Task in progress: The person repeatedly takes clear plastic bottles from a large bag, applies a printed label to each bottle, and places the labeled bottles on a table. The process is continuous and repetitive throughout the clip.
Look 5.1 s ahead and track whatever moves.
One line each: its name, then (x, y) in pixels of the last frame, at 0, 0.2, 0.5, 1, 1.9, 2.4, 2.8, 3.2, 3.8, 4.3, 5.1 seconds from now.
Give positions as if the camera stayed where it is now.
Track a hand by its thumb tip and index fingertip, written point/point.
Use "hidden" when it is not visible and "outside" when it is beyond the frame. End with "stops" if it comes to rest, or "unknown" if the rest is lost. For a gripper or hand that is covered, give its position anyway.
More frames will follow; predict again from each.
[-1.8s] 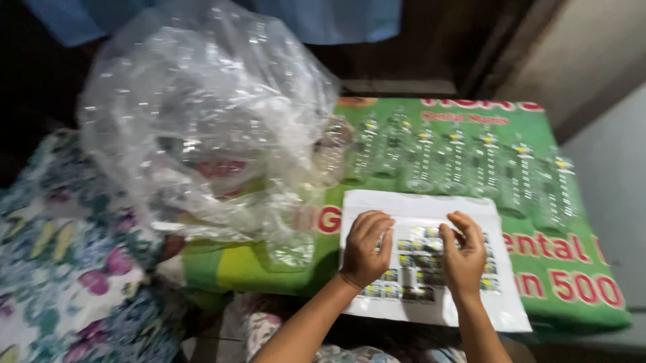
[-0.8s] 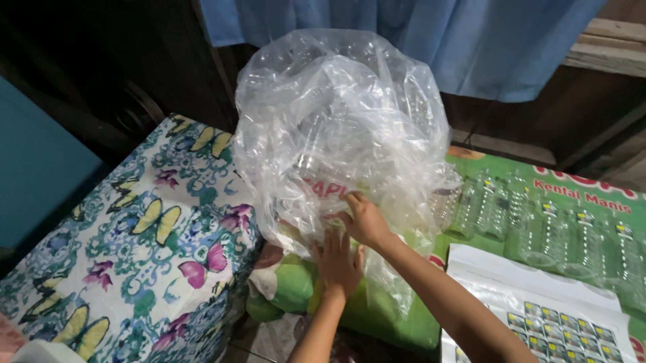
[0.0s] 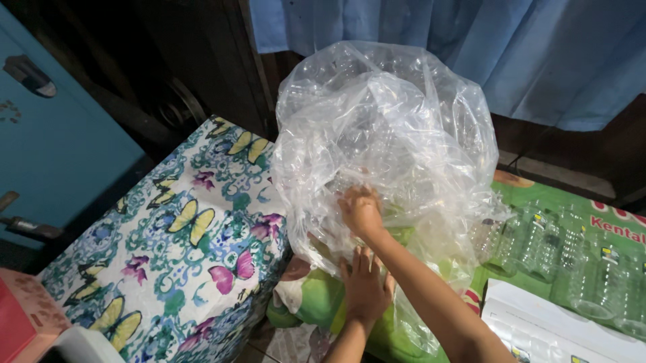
clear plastic bottle: hidden hidden (344, 175) (370, 225) outside outside outside outside (464, 347) (459, 340) outside
left hand: (390, 275)/(376, 251) (388, 275)/(374, 247) (384, 276)/(370, 248) (382, 271)/(374, 248) outside/(498, 330) outside/(499, 353) outside/(509, 361) outside/(507, 361) (475, 333)/(470, 320) (464, 324)/(464, 316) outside/(468, 307)
right hand: (338, 198)/(346, 189) (331, 188)/(352, 181) (326, 186)/(345, 178) (381, 238)/(382, 219) outside outside/(545, 362) outside outside outside (520, 362)/(526, 352) outside

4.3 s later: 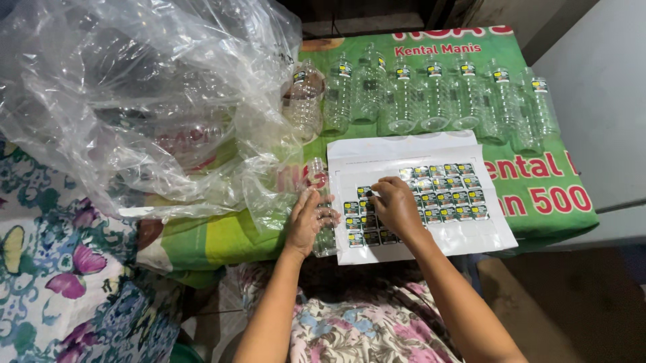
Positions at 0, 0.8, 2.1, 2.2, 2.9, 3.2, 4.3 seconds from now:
left hand: (314, 195)/(322, 188) (341, 214)/(305, 179) (334, 203)/(304, 177) stops
right hand: (372, 199)/(374, 188) (331, 242)/(358, 194) (377, 193)/(376, 186) (374, 193)/(375, 186) (373, 191)/(375, 189) (379, 192)/(375, 186) (378, 190)/(374, 191)

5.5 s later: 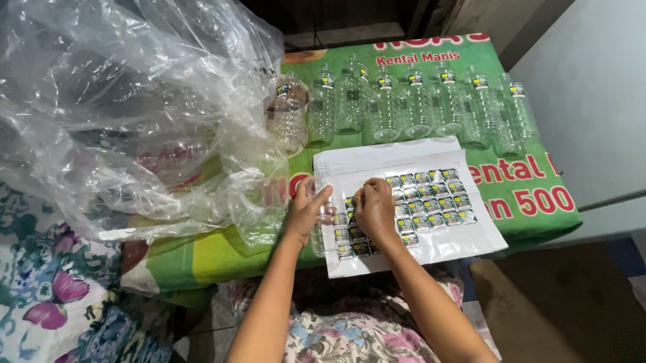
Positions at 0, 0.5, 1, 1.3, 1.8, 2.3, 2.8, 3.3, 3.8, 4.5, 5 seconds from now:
clear plastic bottle: (320, 214) (321, 214) (323, 224) (337, 243) (340, 247) (338, 248) (338, 248) (338, 247) (336, 245) (340, 246) (341, 249)
small printed sticker label: (351, 203) (356, 200) (373, 214) (357, 236) (347, 242) stops
left hand: (328, 188)/(319, 177) (330, 191)/(320, 179) (335, 208)/(316, 182) (334, 228)/(323, 198) (332, 235)/(326, 201) stops
right hand: (357, 198)/(360, 200) (364, 195)/(364, 198) (380, 214)/(383, 205) (369, 236)/(368, 224) (358, 241)/(363, 231) (357, 242)/(362, 232) (358, 242)/(363, 233) (357, 242)/(363, 232) (359, 239)/(363, 227) (359, 237)/(362, 215) (360, 233)/(365, 222)

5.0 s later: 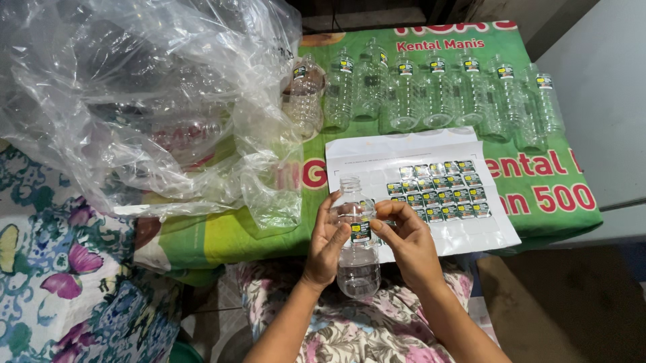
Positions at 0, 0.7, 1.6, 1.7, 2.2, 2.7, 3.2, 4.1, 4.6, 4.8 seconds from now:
clear plastic bottle: (355, 240) (340, 217) (324, 75) (323, 78) (327, 85) stops
clear plastic bottle: hidden hidden (178, 132) (178, 132) (178, 132) (178, 132) (184, 138) (311, 232) (342, 241) (349, 243)
small printed sticker label: (360, 231) (341, 194) (319, 51) (319, 54) (329, 59) stops
left hand: (347, 226)/(340, 192) (311, 197)/(315, 175) (343, 204)/(334, 185) (343, 205)/(335, 187) (342, 206)/(334, 199) (241, 192)/(229, 178) (223, 188)/(205, 175) (245, 192)/(251, 180) (335, 220)/(331, 192) (336, 222)/(336, 195)
right hand: (375, 224)/(379, 213) (348, 259)/(361, 205) (311, 97)/(346, 85) (312, 96)/(346, 86) (330, 127)/(350, 111) (256, 177)/(253, 167) (218, 148)/(219, 136) (356, 165)/(353, 158) (346, 221)/(360, 177) (353, 217)/(358, 185)

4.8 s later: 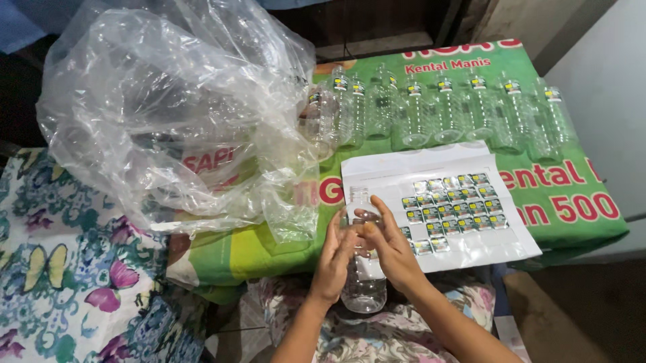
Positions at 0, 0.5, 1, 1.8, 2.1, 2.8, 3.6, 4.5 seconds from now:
clear plastic bottle: (362, 252) (361, 250) (326, 235) (330, 229) (333, 229) (333, 226) (334, 228) (349, 244)
small printed sticker label: (365, 223) (365, 223) (365, 223) (365, 223) (365, 223) (365, 223) (364, 223) (386, 225)
left hand: (349, 233)/(349, 208) (337, 224)/(350, 206) (336, 219)/(313, 199) (331, 211)/(325, 199) (336, 205)/(335, 196) (335, 203)/(334, 196) (342, 205)/(335, 194) (352, 231)/(337, 199)
right hand: (366, 228)/(370, 198) (371, 238)/(373, 200) (422, 202)/(418, 192) (430, 212)/(429, 206) (407, 222)/(404, 216) (374, 223)/(370, 215) (375, 220)/(374, 217) (395, 226)/(396, 216)

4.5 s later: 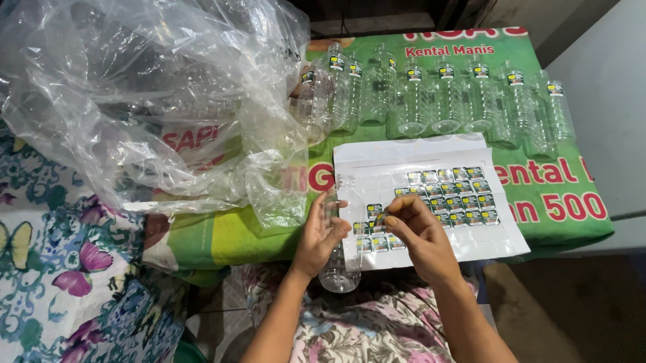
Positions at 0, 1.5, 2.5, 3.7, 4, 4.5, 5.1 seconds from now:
small printed sticker label: (381, 219) (358, 229) (356, 228) stops
right hand: (390, 220)/(391, 210) (369, 225)/(372, 212) (368, 224)/(372, 212) stops

